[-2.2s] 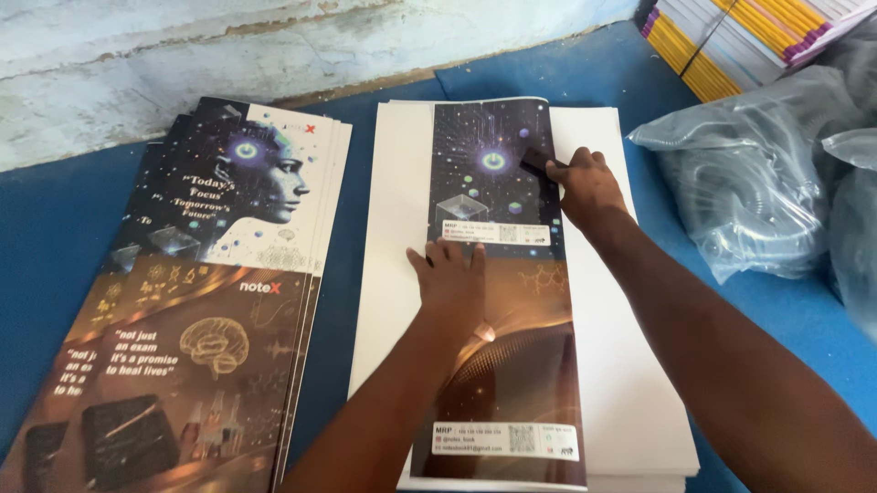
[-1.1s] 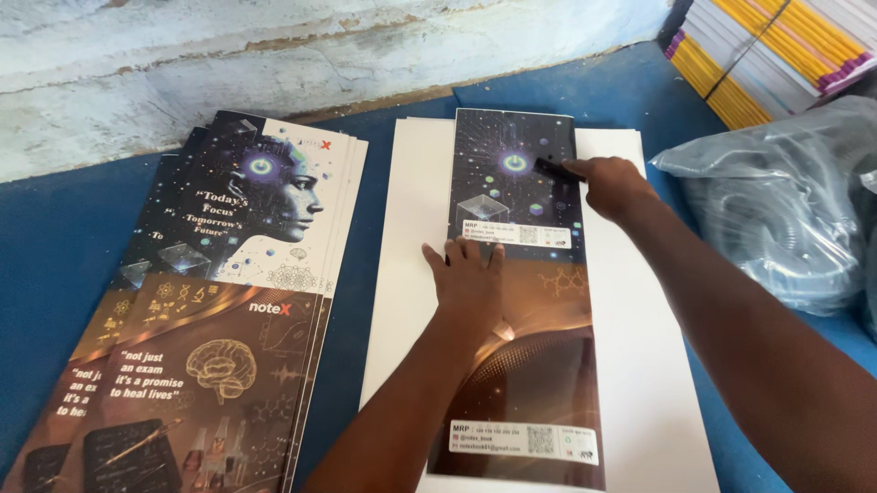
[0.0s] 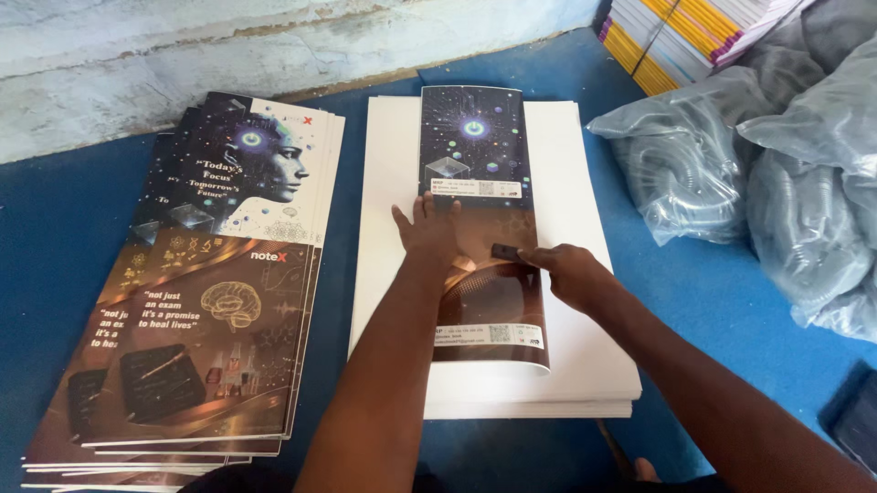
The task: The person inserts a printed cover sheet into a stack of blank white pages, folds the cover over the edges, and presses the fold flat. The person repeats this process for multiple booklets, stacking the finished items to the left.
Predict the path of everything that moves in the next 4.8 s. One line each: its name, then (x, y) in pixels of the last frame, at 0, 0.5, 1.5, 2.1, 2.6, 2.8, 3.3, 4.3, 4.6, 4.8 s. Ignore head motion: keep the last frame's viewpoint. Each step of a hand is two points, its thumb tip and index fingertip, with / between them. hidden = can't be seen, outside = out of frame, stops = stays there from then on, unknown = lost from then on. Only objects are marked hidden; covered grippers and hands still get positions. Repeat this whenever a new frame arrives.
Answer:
dark brown creasing bar: (514, 255) (514, 313) (547, 381) (670, 293) (688, 347) stops
printed noteX cover sheet: (480, 216) (479, 217) (480, 221) (470, 248) (477, 262) (475, 265) (470, 262) (325, 229) (253, 250) (220, 256)
left hand: (472, 273)/(456, 199) (470, 274)/(454, 201) (468, 269)/(447, 215) (461, 304)/(438, 248) (467, 317)/(444, 263) (464, 313)/(444, 294) (559, 338)/(488, 279) (270, 243)/(280, 199) (179, 276)/(192, 230) (161, 308)/(163, 267)
right hand: (559, 269)/(519, 249) (567, 331)/(520, 302) (583, 379)/(547, 363) (660, 303)/(660, 281) (568, 327)/(583, 299) (540, 335)/(556, 311) (568, 327)/(527, 309) (555, 322)/(544, 304) (552, 333)/(578, 300) (569, 333)/(620, 298)

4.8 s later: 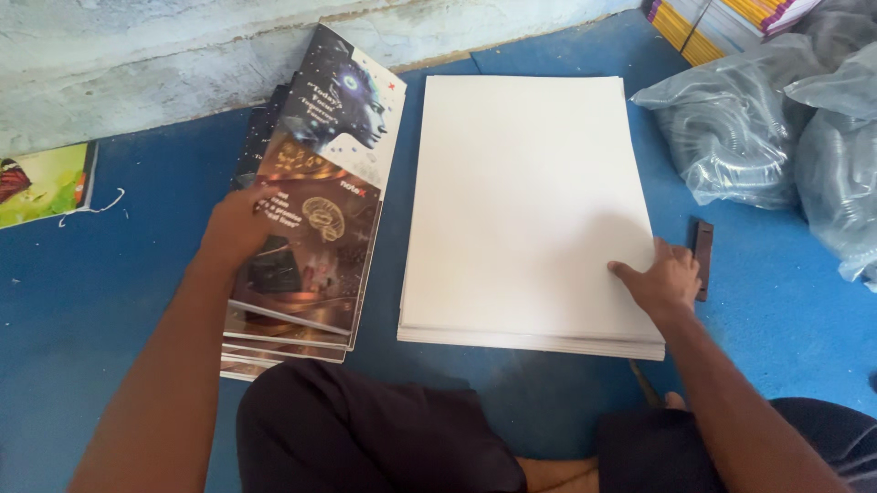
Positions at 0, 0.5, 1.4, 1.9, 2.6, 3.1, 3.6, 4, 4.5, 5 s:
printed noteX cover sheet: (528, 199) (529, 196) (535, 180) (537, 193) (539, 190) (548, 189) (580, 192) (590, 196) (602, 172) (570, 159)
left hand: (276, 224)/(278, 193) (273, 248)/(260, 215) (407, 218)/(403, 229) (432, 234)/(428, 231) (429, 224)/(426, 234) (439, 229)/(423, 213) (460, 228)/(451, 220) (484, 228)/(477, 221) (490, 232)/(490, 231) (505, 189)/(506, 208)
right hand: (610, 269)/(660, 239) (610, 272)/(654, 265) (659, 244)/(663, 242) (652, 251)/(665, 240) (657, 249)/(673, 237) (669, 228)/(676, 217) (696, 206)/(697, 188) (670, 189)/(682, 173) (559, 205)/(579, 181) (535, 231)/(530, 205)

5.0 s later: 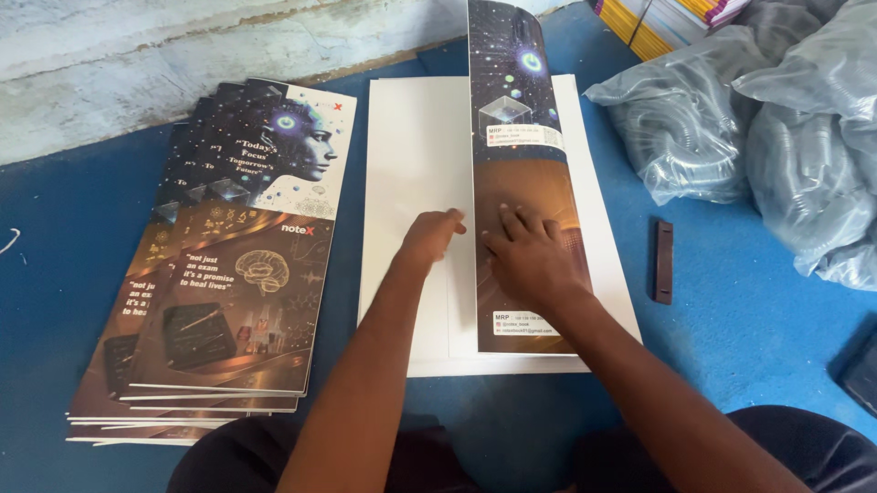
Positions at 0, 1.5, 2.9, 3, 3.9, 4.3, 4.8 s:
printed noteX cover sheet: (525, 178) (506, 198) (500, 199) stops
left hand: (459, 212)/(462, 231) (458, 235)/(436, 234) (453, 231)/(437, 230) (450, 227)/(439, 217) (485, 251)/(467, 209) (484, 250)/(466, 206) (471, 254)/(471, 203)
right hand: (493, 262)/(486, 234) (505, 209)/(520, 171) (496, 211)/(511, 175) (496, 211)/(511, 176) (496, 219)/(524, 167) (497, 218)/(520, 173) (584, 208)/(593, 189)

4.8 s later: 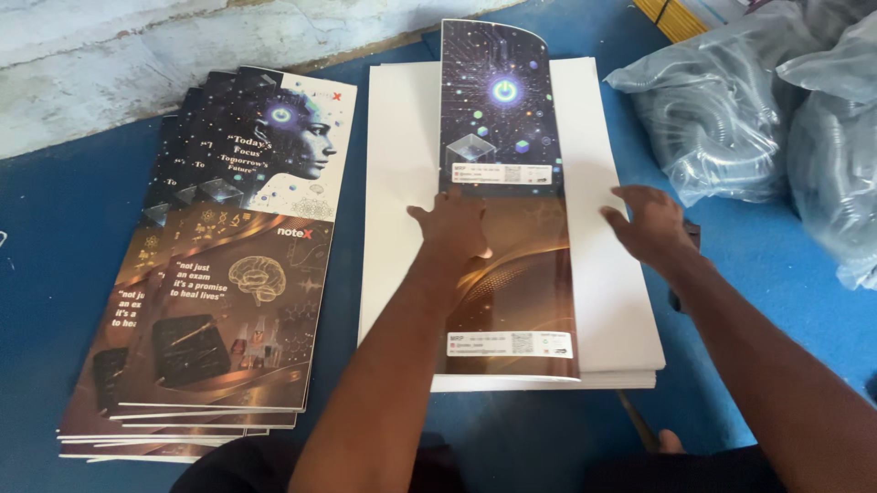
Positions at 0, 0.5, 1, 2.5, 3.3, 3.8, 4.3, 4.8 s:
dark brown creasing bar: (688, 253) (693, 267) (638, 199) (534, 102) (523, 51) (528, 88) (518, 126) (519, 183)
printed noteX cover sheet: (506, 200) (497, 201) (496, 200) (499, 206) (494, 198) (494, 195) (492, 174) (491, 166)
left hand: (480, 260)/(481, 204) (477, 256)/(473, 206) (472, 252)/(471, 207) (480, 253)/(475, 196) (474, 244)/(467, 188) (478, 243)/(470, 186) (480, 217)/(470, 165) (478, 216)/(469, 162)
right hand: (604, 211)/(614, 190) (675, 258)/(702, 239) (645, 229)/(642, 201) (556, 122)/(539, 114) (543, 81)/(532, 65) (561, 101)/(537, 89) (553, 137)/(524, 125) (550, 196)/(527, 180)

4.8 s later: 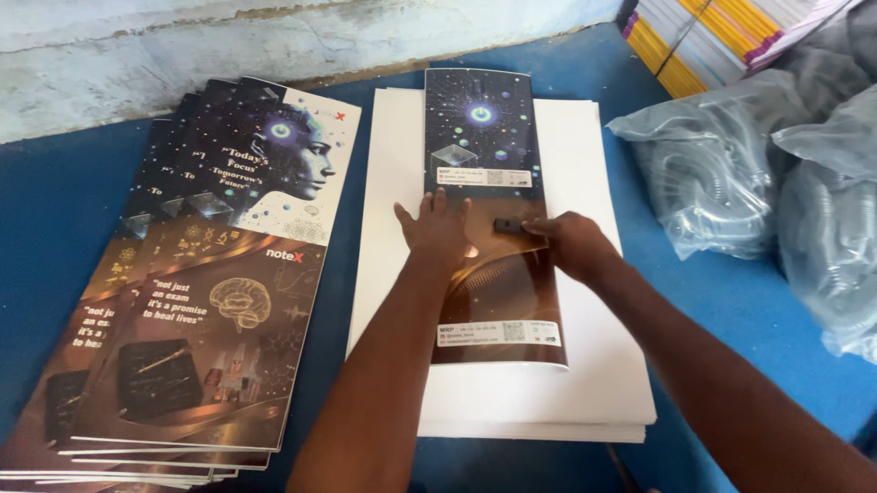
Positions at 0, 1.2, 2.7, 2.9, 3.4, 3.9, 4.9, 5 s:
dark brown creasing bar: (518, 227) (518, 253) (517, 266) (517, 269) (526, 305) (543, 358) (673, 320) (678, 326)
printed noteX cover sheet: (489, 205) (482, 211) (476, 212) (474, 208) (476, 208) (482, 211) (484, 224) (486, 228)
left hand: (473, 255)/(467, 199) (440, 282)/(455, 243) (459, 277)/(465, 238) (464, 295)/(460, 241) (467, 306)/(462, 238) (468, 310)/(463, 239) (455, 291)/(462, 255) (454, 297)/(463, 257)
right hand: (546, 240)/(524, 222) (542, 262)/(528, 246) (541, 271)/(524, 253) (541, 269)/(524, 255) (550, 308)/(528, 290) (579, 362)/(545, 341) (671, 336)/(668, 306) (679, 346)/(675, 315)

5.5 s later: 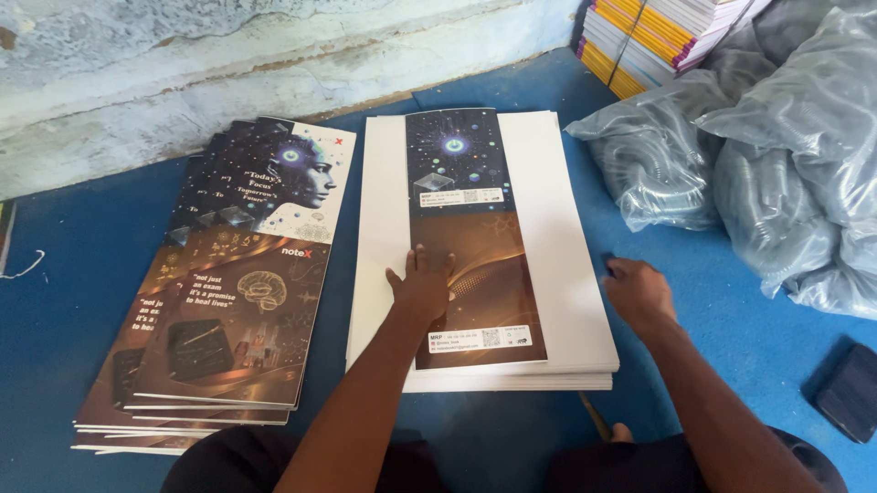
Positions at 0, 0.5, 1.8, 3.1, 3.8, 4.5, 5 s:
dark brown creasing bar: (614, 268) (625, 301) (625, 301) (625, 301) (625, 301) hidden hidden
printed noteX cover sheet: (469, 225) (467, 224) (326, 217) (238, 249) (247, 248) stops
left hand: (450, 292)/(450, 255) (452, 293)/(448, 256) (291, 215)/(287, 157) (268, 272)/(246, 246) (375, 298)/(351, 272) (361, 281)/(347, 270) (358, 281)/(356, 275)
right hand: (608, 278)/(611, 260) (522, 297)/(536, 281) (498, 306)/(497, 276) (554, 292)/(589, 269) (561, 281)/(600, 280) (588, 269)/(597, 266) (585, 267)/(597, 260)

